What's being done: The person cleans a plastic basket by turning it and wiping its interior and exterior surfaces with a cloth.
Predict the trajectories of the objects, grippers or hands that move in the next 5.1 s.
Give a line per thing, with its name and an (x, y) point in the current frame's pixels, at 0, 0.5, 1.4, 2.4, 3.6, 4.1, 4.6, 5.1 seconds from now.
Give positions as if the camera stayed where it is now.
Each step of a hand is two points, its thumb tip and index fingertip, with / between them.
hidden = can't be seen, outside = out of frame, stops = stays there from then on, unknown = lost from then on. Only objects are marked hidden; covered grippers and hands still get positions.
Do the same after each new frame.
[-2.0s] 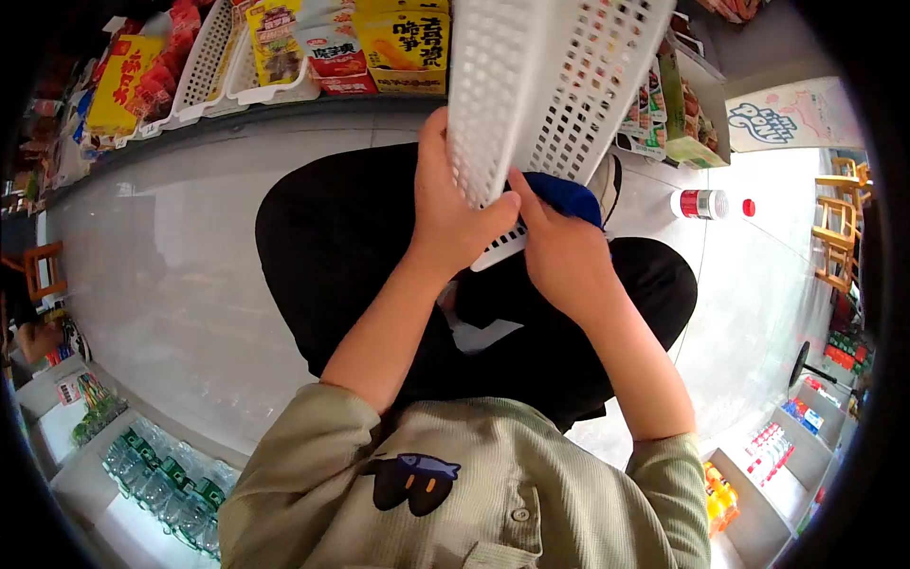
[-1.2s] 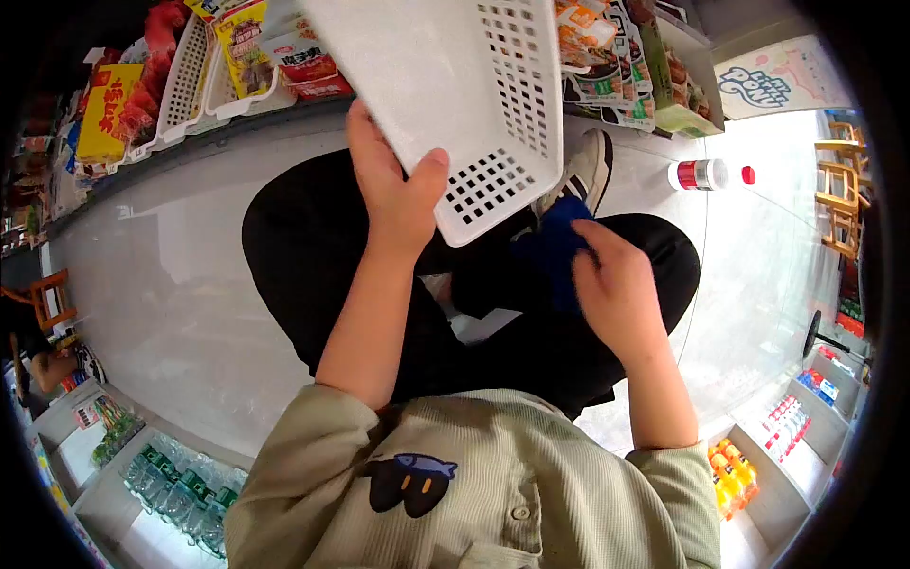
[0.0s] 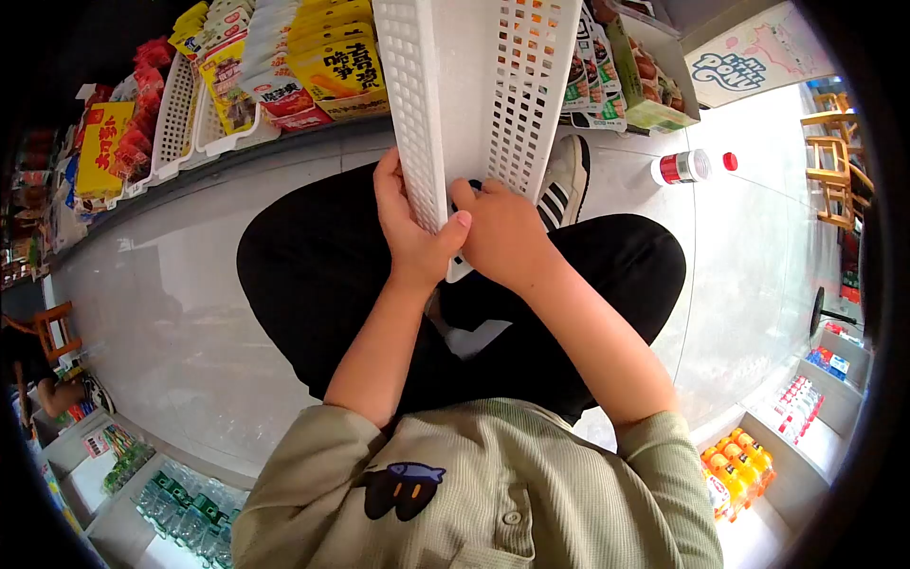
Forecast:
white perforated plastic basket: (475, 100) (483, 118) (463, 128) (438, 126) (463, 141) (478, 130) (522, 139) (451, 134)
dark blue cloth: (475, 186) (552, 242) (545, 245) (606, 203) (591, 219) (501, 181) (494, 285) (508, 221)
left hand: (465, 210)/(406, 145) (467, 222)/(416, 145) (453, 219)/(410, 143) (429, 177)/(390, 126) (452, 190)/(406, 134) (471, 217)/(423, 150) (492, 235)/(446, 147) (472, 215)/(445, 143)
right hand: (471, 225)/(470, 206) (459, 238)/(451, 217) (464, 241)/(450, 220) (634, 199)/(655, 144) (613, 221)/(635, 169) (477, 221)/(477, 208) (475, 250)/(468, 244) (513, 163)/(513, 98)

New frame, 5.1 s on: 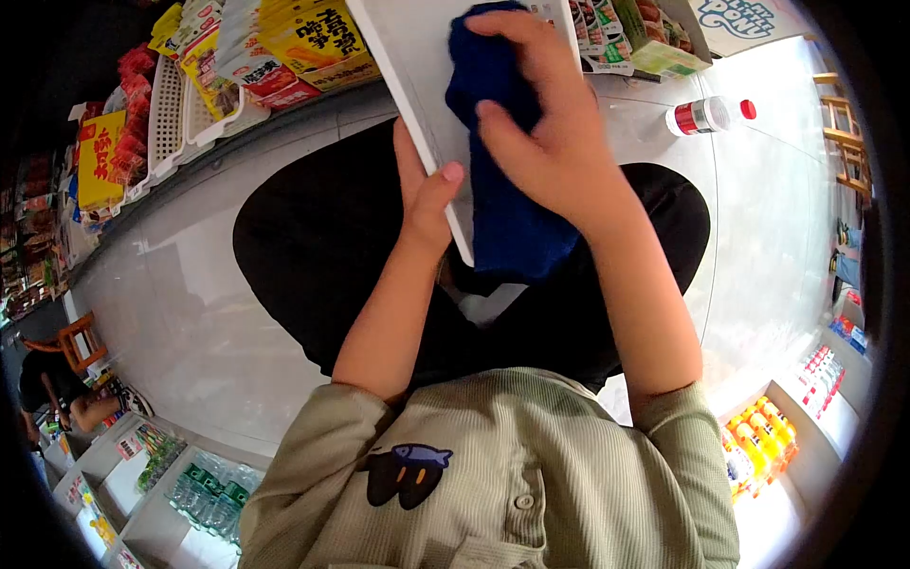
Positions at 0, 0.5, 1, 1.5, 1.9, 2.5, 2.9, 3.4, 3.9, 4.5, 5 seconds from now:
white perforated plastic basket: (434, 85) (468, 84) (504, 75) (436, 89) (477, 70) (470, 81) (461, 89) (490, 98) (456, 103) (410, 107) (468, 95)
dark blue cloth: (500, 171) (502, 159) (502, 178) (627, 248) (509, 199) (571, 217) (513, 191) (525, 184) (522, 217) (544, 219) (557, 215)
left hand: (462, 168)/(433, 97) (454, 175)/(424, 108) (491, 195)/(411, 101) (438, 167)/(375, 96) (478, 198)/(387, 104) (463, 194)/(399, 105) (465, 205)/(421, 113) (444, 208)/(412, 122) (444, 194)/(379, 105) (393, 175)/(385, 100) (455, 196)/(400, 108)
right hand: (501, 105)/(488, 33) (457, 213)/(457, 185) (493, 242)/(477, 211) (681, 271)/(696, 221) (519, 182)/(514, 138) (470, 206)/(468, 182) (520, 193)/(522, 165) (486, 221)/(470, 197) (504, 273)/(491, 256) (553, 216)/(550, 175) (478, 191)/(474, 172)

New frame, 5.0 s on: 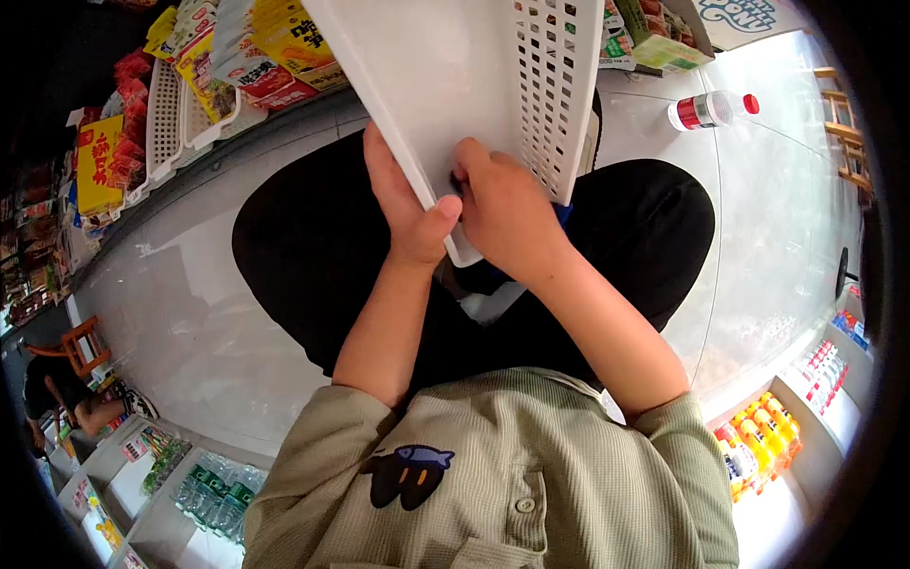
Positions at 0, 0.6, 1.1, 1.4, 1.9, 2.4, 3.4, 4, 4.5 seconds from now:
white perforated plastic basket: (466, 92) (448, 106) (415, 111) (424, 102) (402, 83) (374, 123) (532, 167) (557, 189) (521, 240)
dark blue cloth: (560, 213) (490, 246) (598, 265) (621, 241) (751, 219) (743, 293) (804, 232) (689, 136) (612, 182)
left hand: (455, 197)/(398, 107) (409, 182)/(420, 105) (372, 160)/(397, 98) (404, 155)/(388, 94) (367, 169)/(395, 101) (320, 164)/(403, 99) (526, 152)/(593, 159) (536, 210)/(533, 173) (521, 212)/(494, 183)
right hand: (479, 190)/(475, 170) (514, 258)/(518, 248) (638, 231)/(657, 216) (704, 197)/(707, 173) unknown

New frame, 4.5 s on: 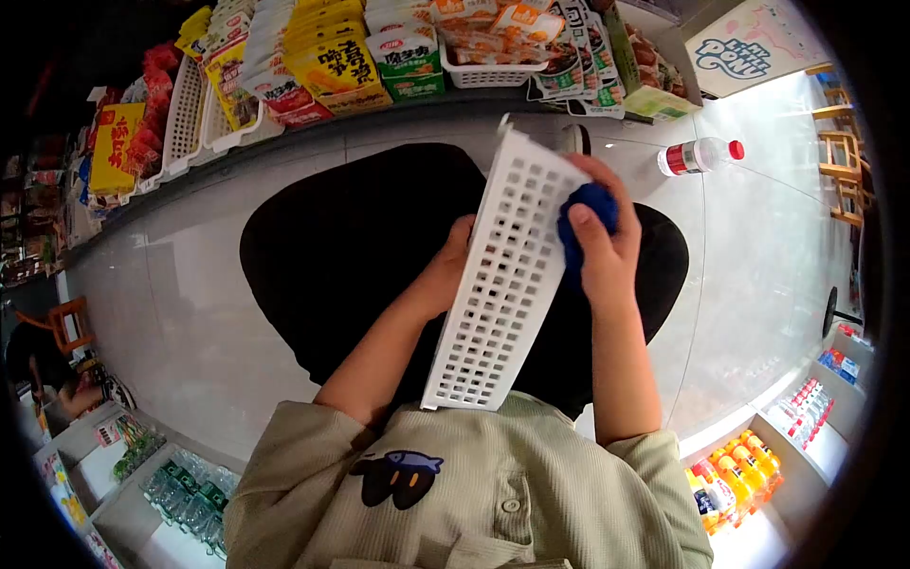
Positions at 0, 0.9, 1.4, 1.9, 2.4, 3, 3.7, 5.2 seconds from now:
white perforated plastic basket: (505, 270) (489, 277) (482, 291) (477, 298) (478, 303) (488, 275) (499, 255) (466, 269)
dark blue cloth: (586, 220) (550, 196) (502, 215) (505, 233) (508, 236) (525, 330) (461, 366) (522, 232)
left hand: (506, 244)/(484, 217) (459, 201)/(484, 180) (451, 197)/(478, 175) (465, 214)/(492, 183) (462, 209)/(495, 183) (463, 213)/(479, 190) (474, 157)/(494, 160) (429, 185)/(448, 191)
right hand: (569, 209)/(578, 161) (558, 151)/(572, 132) (491, 150)/(499, 147) (500, 168)/(513, 167) (500, 168)/(516, 168) (452, 355)/(466, 348) (462, 337)/(477, 333) (523, 127)/(534, 136)

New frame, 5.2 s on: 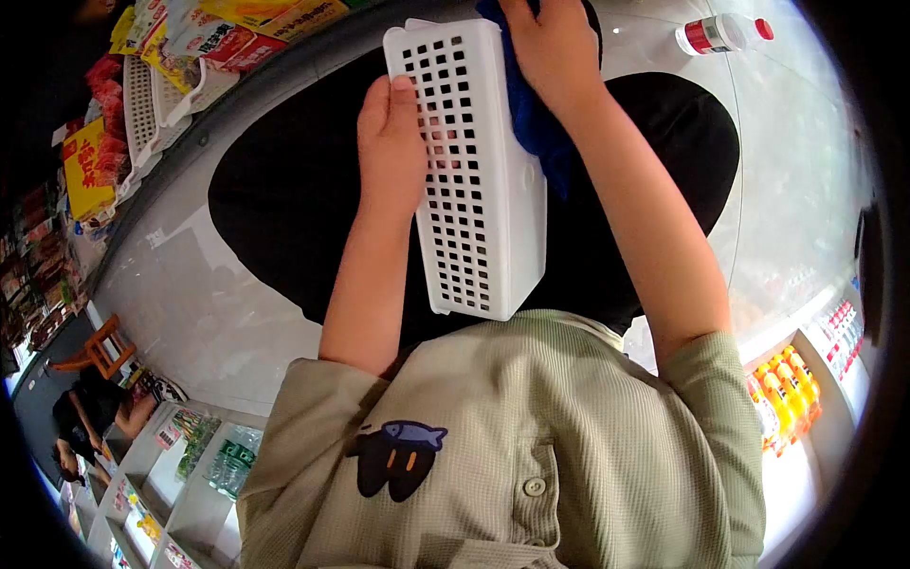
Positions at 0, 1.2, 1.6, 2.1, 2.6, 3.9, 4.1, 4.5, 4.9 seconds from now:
white perforated plastic basket: (469, 171) (407, 121) (462, 177) (448, 151) (447, 155) (520, 143) (534, 155) (523, 153) (523, 161)
dark blue cloth: (532, 114) (543, 216) (560, 109) (480, 150) (651, 158) (684, 96) (619, 66) (588, 149) (568, 101)
left hand: (400, 78)/(428, 82) (289, 106)/(315, 79) (363, 93)/(405, 83) (355, 96)/(391, 78) (335, 99)/(366, 73) (430, 80)/(474, 82) (464, 89)/(513, 91) stops
right hand: outside (528, 265)/(532, 243) (543, 59)/(556, 21) (484, 206)/(484, 177) (691, 138)/(728, 148) (761, 103)/(734, 9) (638, 80)/(610, 26) (574, 224)/(549, 187) (599, 133)/(570, 95)

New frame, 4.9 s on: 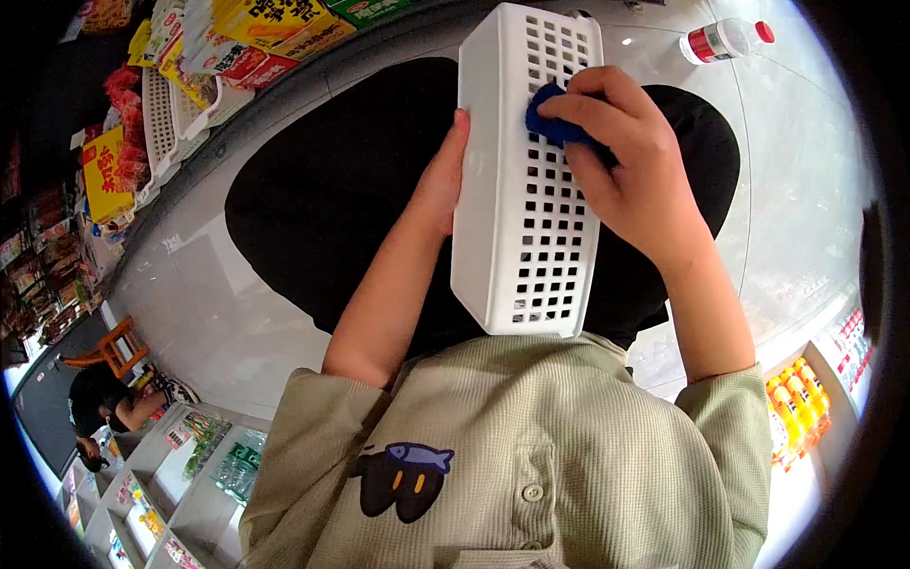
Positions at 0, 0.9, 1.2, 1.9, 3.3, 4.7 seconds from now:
white perforated plastic basket: (523, 178) (521, 173) (514, 172) (527, 185) (484, 150) (427, 122)
dark blue cloth: (557, 119) (585, 154) (572, 164) (568, 145) (587, 174) (575, 148)
left hand: (460, 107)/(520, 107) (458, 109)/(526, 106) (445, 114)/(509, 110) (462, 110)/(515, 110) (384, 111)/(412, 85) (368, 82)/(323, 97)
right hand: (590, 150)/(558, 114) (595, 189)/(577, 160) (560, 214)/(544, 186) (574, 176)/(552, 143) (550, 150)/(547, 139) (555, 166)/(555, 127)

